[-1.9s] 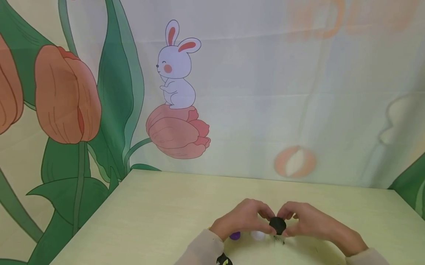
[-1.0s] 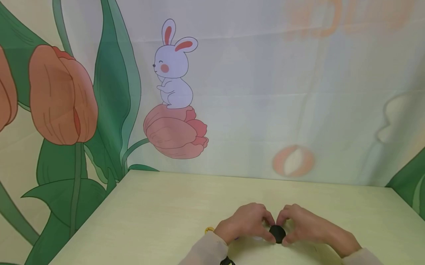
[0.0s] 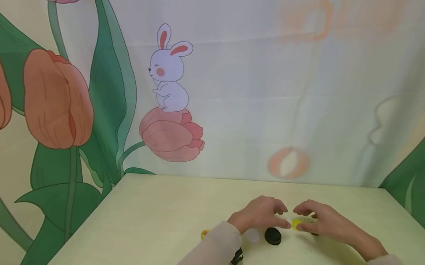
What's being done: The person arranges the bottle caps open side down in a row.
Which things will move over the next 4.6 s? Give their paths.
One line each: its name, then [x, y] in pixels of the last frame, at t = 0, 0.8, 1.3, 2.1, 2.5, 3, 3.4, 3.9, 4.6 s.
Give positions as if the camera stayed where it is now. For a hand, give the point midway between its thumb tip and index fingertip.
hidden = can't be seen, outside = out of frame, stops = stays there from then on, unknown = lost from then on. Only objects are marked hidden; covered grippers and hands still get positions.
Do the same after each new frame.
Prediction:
bright yellow bottle cap: [296, 224] [298, 225] [294, 217] [280, 209] [279, 207] [280, 208] [280, 209] [279, 207] [286, 214]
left hand: [282, 213] [288, 217] [284, 211] [273, 204] [271, 203] [272, 201] [272, 204] [273, 204] [279, 210]
right hand: [288, 213] [292, 219] [288, 212] [277, 203] [278, 202] [278, 202] [278, 203] [276, 203] [281, 209]

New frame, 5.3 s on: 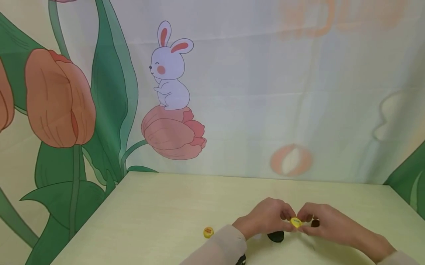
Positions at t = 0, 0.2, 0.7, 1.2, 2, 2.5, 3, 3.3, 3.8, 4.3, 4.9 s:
bright yellow bottle cap: [296, 222] [296, 226] [295, 232] [295, 234] stops
dark red-brown bottle cap: [315, 224] [315, 224] [315, 224] [315, 224] [315, 224] [315, 226] [309, 217] [297, 211] [288, 213] stops
left hand: [289, 218] [288, 221] [286, 224] [287, 226] [303, 216] [307, 220] [302, 212] [292, 206] [283, 208] stops
right hand: [291, 219] [291, 222] [289, 228] [290, 228] [307, 216] [308, 220] [302, 212] [293, 205] [284, 205] stops

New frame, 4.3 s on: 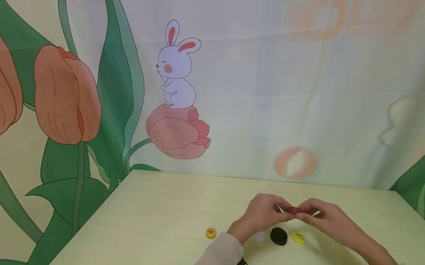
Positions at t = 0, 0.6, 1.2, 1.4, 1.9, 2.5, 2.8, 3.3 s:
dark red-brown bottle cap: [294, 211] [294, 213] [294, 210] [295, 211] [302, 214] [312, 222] [316, 232] [316, 236]
left hand: [287, 208] [287, 206] [287, 206] [288, 208] [294, 211] [302, 219] [304, 225] [307, 231]
right hand: [289, 206] [291, 206] [289, 206] [290, 207] [295, 211] [306, 219] [309, 226] [310, 229]

